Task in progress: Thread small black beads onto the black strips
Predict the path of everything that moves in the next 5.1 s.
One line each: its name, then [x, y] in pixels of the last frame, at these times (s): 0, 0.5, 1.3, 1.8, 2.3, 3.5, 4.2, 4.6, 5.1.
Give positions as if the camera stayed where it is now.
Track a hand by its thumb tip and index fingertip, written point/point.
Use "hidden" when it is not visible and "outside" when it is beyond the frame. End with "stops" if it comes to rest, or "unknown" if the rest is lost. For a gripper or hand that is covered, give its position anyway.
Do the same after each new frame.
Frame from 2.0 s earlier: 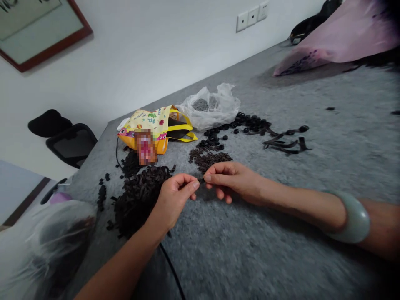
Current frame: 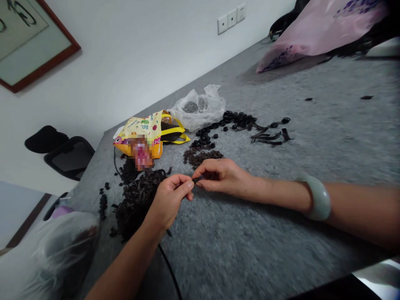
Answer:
left hand: [195, 182]/[193, 186] [192, 180]/[191, 186] [190, 178]/[184, 172] [193, 177]/[191, 180] [189, 175]/[188, 179] [195, 179]/[191, 178] [153, 183]/[152, 183] [172, 182]/[173, 180] [202, 177]/[207, 177]
right hand: [198, 183]/[195, 181] [194, 184]/[191, 181] [193, 181]/[193, 178] [195, 182]/[191, 173] [194, 178]/[196, 178] [193, 179]/[198, 180] [254, 128]/[248, 132] [260, 137]/[255, 141] [248, 119]/[251, 129]

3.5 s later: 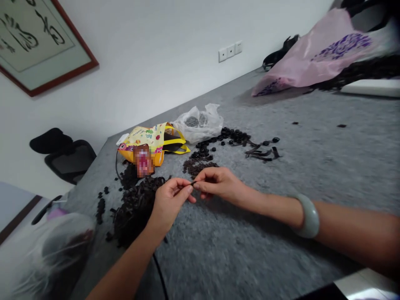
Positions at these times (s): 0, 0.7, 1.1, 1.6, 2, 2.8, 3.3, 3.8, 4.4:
small black bead: hidden hidden hidden [240, 146] [232, 152] [214, 173] [208, 174] stops
left hand: [195, 186]/[191, 186] [155, 188]/[154, 188] [173, 188]/[174, 187] [201, 186]/[206, 186] [199, 187]/[206, 186] [197, 185]/[204, 185] [203, 178]/[201, 175] [201, 177]/[202, 173] [203, 177]/[198, 176]
right hand: [194, 186]/[197, 188] [249, 144]/[245, 147] [255, 153]/[251, 156] [245, 136]/[248, 145] [235, 152]/[232, 152] [218, 177]/[213, 174] [210, 177]/[208, 176] [208, 177]/[208, 174] [206, 178]/[207, 175]

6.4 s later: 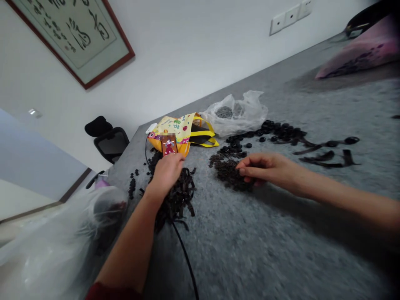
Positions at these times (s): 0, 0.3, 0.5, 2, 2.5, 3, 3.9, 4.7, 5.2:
short black strip: [238, 170] [239, 168] [239, 167] [232, 171] [234, 171] [231, 164] [230, 170] [232, 173] [234, 175]
right hand: [235, 174]/[238, 173] [236, 171]/[240, 170] [235, 171]/[239, 170] [236, 174]/[232, 172] [238, 175]/[234, 172] [237, 165]/[232, 165] [232, 173]/[226, 170] [235, 177]/[233, 175] [236, 179]/[232, 176]

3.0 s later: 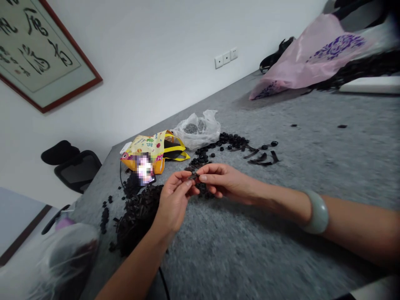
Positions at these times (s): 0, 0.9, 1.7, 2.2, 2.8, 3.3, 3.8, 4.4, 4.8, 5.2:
short black strip: [194, 177] [195, 182] [197, 184] [199, 185] [198, 188] [198, 188] [200, 185] [200, 184] [195, 181] [196, 181]
left hand: [193, 180]/[189, 176] [195, 184]/[190, 185] [197, 184]/[192, 183] [198, 183]/[194, 186] [195, 184]/[192, 189] [195, 186]/[194, 189] [198, 185]/[194, 189] [194, 188]/[187, 191] [192, 180]/[188, 184] [197, 184]/[194, 182]
right hand: [197, 178]/[196, 177] [196, 185]/[193, 183] [200, 188]/[199, 186] [201, 189]/[198, 187] [202, 190]/[200, 189] [199, 193]/[196, 184] [202, 191]/[197, 187] [203, 189]/[198, 183] [201, 183]/[196, 180] [199, 184]/[196, 182]

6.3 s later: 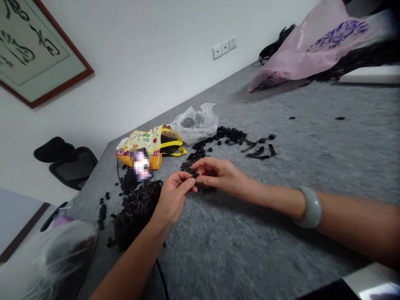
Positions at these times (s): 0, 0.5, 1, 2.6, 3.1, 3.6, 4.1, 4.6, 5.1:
small black bead: hidden hidden hidden hidden hidden hidden [202, 168] [196, 175] [197, 178]
left hand: [197, 179]/[191, 178] [194, 179]/[193, 180] [193, 179]/[192, 177] [168, 180]/[170, 176] [147, 187]/[148, 184] [197, 191]/[199, 192] [192, 179]/[190, 179] [193, 178]/[188, 177] [197, 180]/[191, 179]
right hand: [196, 181]/[192, 172] [195, 181]/[196, 179] [193, 183]/[196, 178] [240, 148]/[236, 150] [248, 151]/[245, 153] [238, 145]/[238, 146] [202, 168]/[202, 169] [196, 179]/[198, 177] [197, 180]/[200, 179]

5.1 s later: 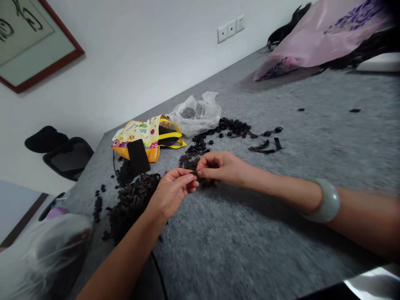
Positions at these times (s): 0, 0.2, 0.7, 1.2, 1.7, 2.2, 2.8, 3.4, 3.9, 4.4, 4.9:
left hand: [196, 174]/[190, 173] [197, 175]/[192, 173] [199, 176]/[198, 171] [195, 173]/[198, 170] [195, 177]/[194, 180] [188, 177]/[187, 177] [192, 171]/[187, 169] [192, 176]/[185, 176] [191, 179]/[187, 179] stops
right hand: [197, 175]/[200, 174] [198, 176]/[200, 176] [197, 179]/[201, 175] [196, 177]/[199, 177] [196, 184]/[196, 178] [197, 177]/[196, 173] [192, 173]/[191, 173] [193, 174]/[193, 176] [192, 180]/[190, 179] [191, 178]/[190, 178] [193, 183]/[191, 178]

